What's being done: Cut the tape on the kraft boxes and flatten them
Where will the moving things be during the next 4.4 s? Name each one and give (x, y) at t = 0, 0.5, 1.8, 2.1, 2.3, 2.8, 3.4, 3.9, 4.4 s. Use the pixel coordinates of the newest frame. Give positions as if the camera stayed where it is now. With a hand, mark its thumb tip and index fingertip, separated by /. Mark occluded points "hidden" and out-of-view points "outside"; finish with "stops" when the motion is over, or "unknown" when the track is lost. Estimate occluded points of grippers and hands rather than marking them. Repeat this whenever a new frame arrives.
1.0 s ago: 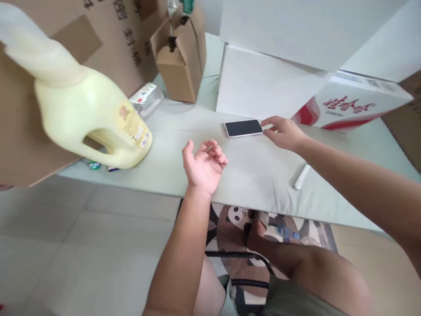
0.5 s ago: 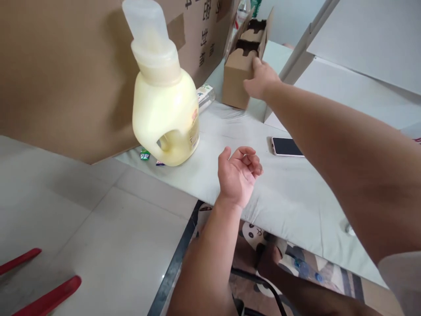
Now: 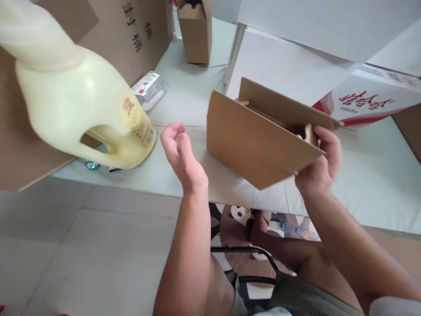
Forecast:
small brown kraft box: (266, 136) (400, 159) outside outside outside outside outside outside outside
white utility knife: (323, 161) (323, 161) (323, 161) (323, 161) (323, 161) (323, 161) (319, 169) (343, 188) (396, 231)
left hand: (181, 132)/(183, 127) (272, 146)/(264, 145) (250, 138)/(251, 147) unknown
right hand: (312, 150)/(313, 130) (330, 185)/(352, 175) (359, 197)/(370, 166) (358, 184)/(355, 165) (356, 188)/(345, 163) (343, 179)/(331, 163) (315, 183)/(312, 176) unknown

